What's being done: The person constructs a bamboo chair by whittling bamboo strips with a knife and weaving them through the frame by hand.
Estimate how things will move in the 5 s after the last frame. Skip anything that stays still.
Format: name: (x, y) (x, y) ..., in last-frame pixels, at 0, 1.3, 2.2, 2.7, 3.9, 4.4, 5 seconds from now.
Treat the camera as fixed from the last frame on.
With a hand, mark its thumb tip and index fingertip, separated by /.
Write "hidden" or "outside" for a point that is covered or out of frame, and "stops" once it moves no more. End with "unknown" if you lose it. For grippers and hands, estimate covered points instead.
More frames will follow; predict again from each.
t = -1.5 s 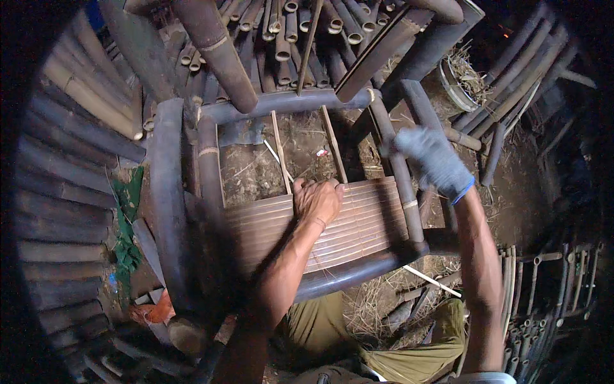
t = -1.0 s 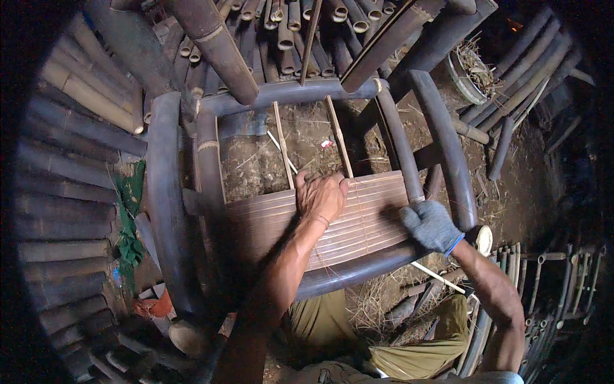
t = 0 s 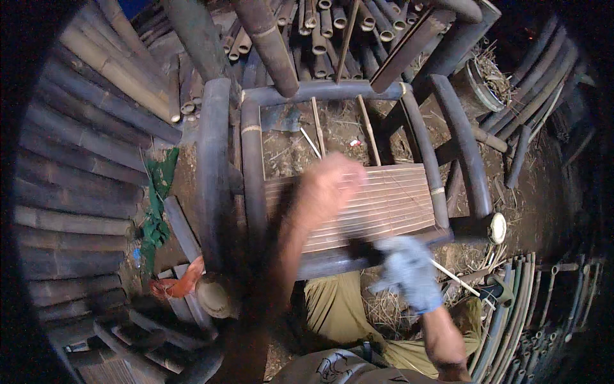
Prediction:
large knife with wooden handle: (437, 295) (437, 295) (437, 295) (437, 295) (422, 309) (413, 293) (471, 296)
flat bamboo strip: (456, 278) (456, 278) (456, 278) (456, 278) (456, 278) (451, 271) (509, 235)
thin copper binding wire: (355, 216) (428, 200) (341, 177) (336, 154) hidden hidden hidden
left hand: (359, 180)/(359, 174) (310, 148)/(308, 150) (317, 174)/(317, 171) (315, 174)/(317, 181) (403, 230)/(413, 222) (421, 254)/(421, 250) (469, 262)/(469, 254)
right hand: (391, 262)/(391, 240) (552, 250)/(555, 246) (342, 190)/(351, 185) (343, 116)/(351, 142) (391, 342)/(394, 331) (412, 314)/(417, 314) (470, 319)/(480, 316)

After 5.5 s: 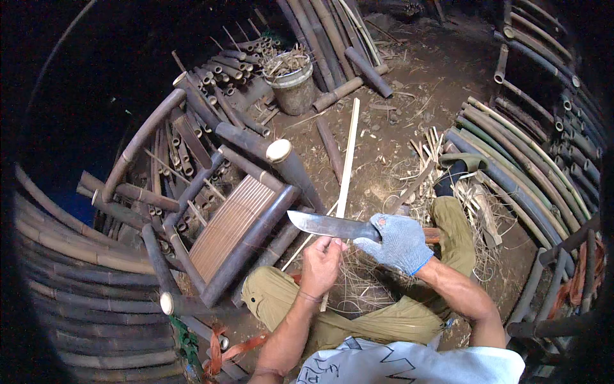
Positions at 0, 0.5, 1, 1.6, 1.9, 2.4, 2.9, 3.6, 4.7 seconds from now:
large knife with wooden handle: (357, 229) (413, 147) (360, 201) (410, 149) (414, 134) (358, 233) (403, 159) (359, 204) (363, 168)
flat bamboo strip: (343, 197) (366, 234) (352, 213) (367, 214) (360, 209) (341, 199) (365, 234) (341, 214) (340, 230)
left hand: (338, 239)/(344, 243) (332, 311)/(335, 302) (344, 257)/(354, 258) (328, 293)/(331, 290) (336, 272)/(335, 265) (338, 239)/(340, 241) (334, 303)/(335, 288) (338, 250)/(338, 232) (330, 270)/(338, 265)
right hand: (360, 240)/(380, 231) (420, 160)/(432, 170) (364, 218)/(383, 215) (403, 152)/(398, 168) (390, 135)/(388, 146) (356, 246)/(375, 239) (406, 173)/(418, 179) (362, 218)/(378, 218) (373, 188)/(387, 191)

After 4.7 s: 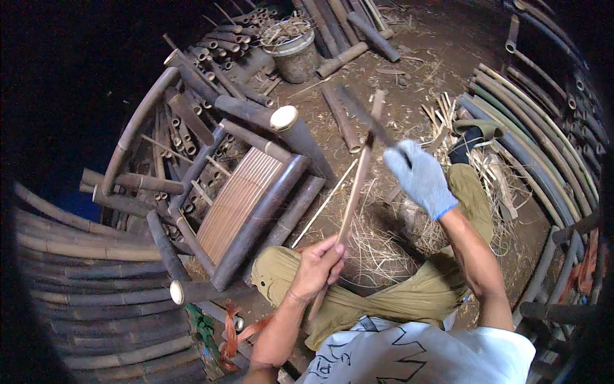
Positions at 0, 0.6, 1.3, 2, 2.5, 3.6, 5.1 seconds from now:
large knife with wooden handle: (379, 132) (399, 122) (357, 181) (346, 213) (426, 101) (430, 101) (382, 168)
flat bamboo strip: (352, 204) (358, 204) (343, 198) (335, 194) (339, 226) (295, 215) (355, 209)
left hand: (342, 248)/(351, 240) (335, 284)/(336, 269) (339, 239)/(338, 219) (321, 230)/(336, 212) (311, 293)/(332, 275) (309, 263)/(314, 250) (335, 283)/(337, 268)
right hand: (386, 155)/(401, 158) (405, 137)/(419, 145) (362, 201)/(379, 196) (350, 230)/(372, 217) (428, 119)/(437, 132) (427, 119)/(431, 123) (385, 176)/(404, 177)

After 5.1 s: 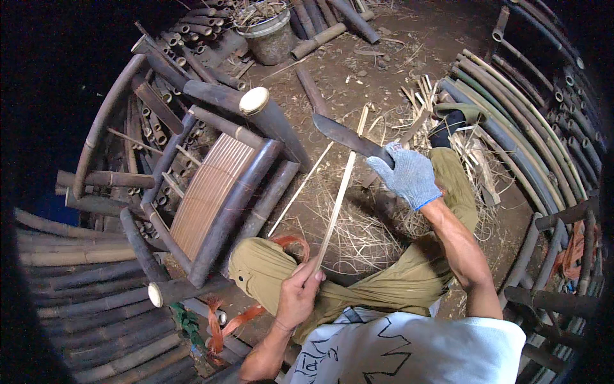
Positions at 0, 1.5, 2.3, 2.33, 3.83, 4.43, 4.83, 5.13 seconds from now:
large knife with wooden handle: (369, 150) (404, 177) (406, 183) (406, 184) (335, 183) stops
flat bamboo strip: (341, 195) (183, 139) (180, 166) (181, 168) (189, 178) stops
thin copper binding wire: hidden hidden (252, 174) (252, 174) (231, 179) (242, 147) (215, 153) (235, 133)
left hand: (320, 275)/(322, 258) (195, 133)/(200, 147) (189, 165)/(190, 147) (189, 166)/(190, 147) (216, 161)/(205, 166) (226, 154)/(228, 151) (194, 153)/(200, 152) (203, 153)/(206, 154)
right hand: (373, 159)/(392, 161) (411, 188)/(421, 184) (413, 200)/(420, 197) (412, 200)/(418, 197) (213, 189)/(223, 188) (230, 148)/(232, 149) (196, 155)/(201, 152) (216, 103)/(230, 101)

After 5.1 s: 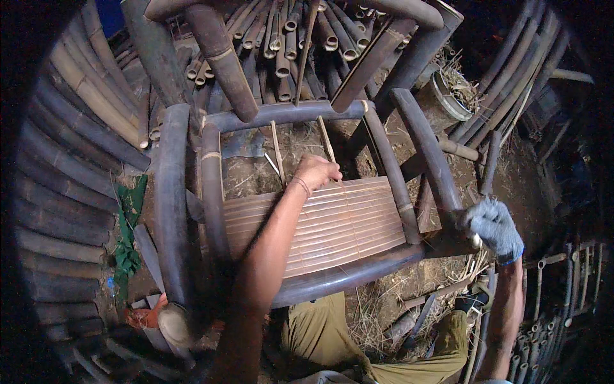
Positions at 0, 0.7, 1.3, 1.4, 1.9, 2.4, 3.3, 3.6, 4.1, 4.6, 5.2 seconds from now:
flat bamboo strip: (313, 187) (313, 187) (313, 187) (313, 187) (307, 190) (302, 188) (304, 182) (266, 191) stops
thin copper binding wire: (393, 197) (388, 251) (515, 239) (529, 229) (344, 189) (349, 198) (364, 205) (358, 218) stops
thin copper binding wire: (315, 261) (315, 261) (315, 261) (315, 261) (315, 261) (315, 261) (315, 261) (315, 261) (316, 272) (291, 170) (283, 178)
left hand: (337, 165)/(335, 165) (458, 238)/(446, 227) (352, 104)/(340, 104) (335, 136)/(327, 141) (334, 185)/(328, 187) (338, 193)/(337, 184) (343, 211)/(334, 179) (310, 228)/(332, 208) (322, 253)/(329, 231) (274, 174)/(276, 174) (281, 177)/(282, 179)
right hand: (470, 218)/(470, 224) (366, 317)/(364, 314) (561, 262)/(558, 257) (582, 246)/(582, 242) (353, 197)/(367, 187) (358, 195)/(361, 195) (386, 215)/(392, 220) (528, 198)/(533, 190) (316, 286)/(330, 280) (356, 149)/(356, 151) (289, 186)/(291, 172)

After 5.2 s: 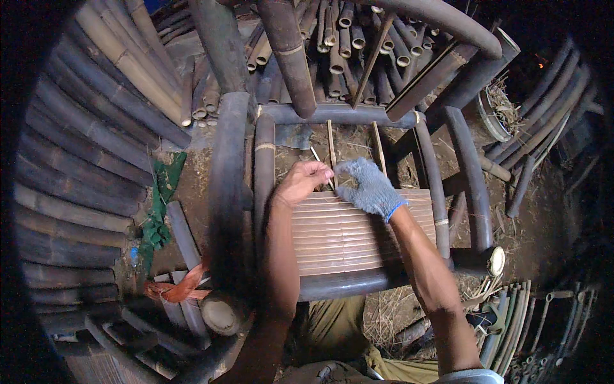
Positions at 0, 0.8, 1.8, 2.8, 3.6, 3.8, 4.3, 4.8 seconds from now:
flat bamboo strip: (331, 193) (331, 193) (331, 193) (344, 194) (348, 192) (347, 196) (357, 187) (357, 187)
thin copper binding wire: (333, 177) (464, 210) (472, 219) (350, 197) (347, 221) (360, 237) hidden hidden
left hand: (333, 177)/(332, 178) (324, 177)/(329, 170) (325, 105)/(323, 92) (337, 193)/(335, 197) (338, 193)/(337, 199) (336, 196)/(333, 198) (390, 224)/(388, 213) (407, 301)/(418, 292)
right hand: (340, 187)/(343, 173) (578, 239)/(576, 228) (534, 299)/(543, 280) (357, 205)/(364, 208) (358, 252)/(360, 257) (389, 243)/(390, 252) (549, 232)/(545, 228) (437, 346)/(449, 334)

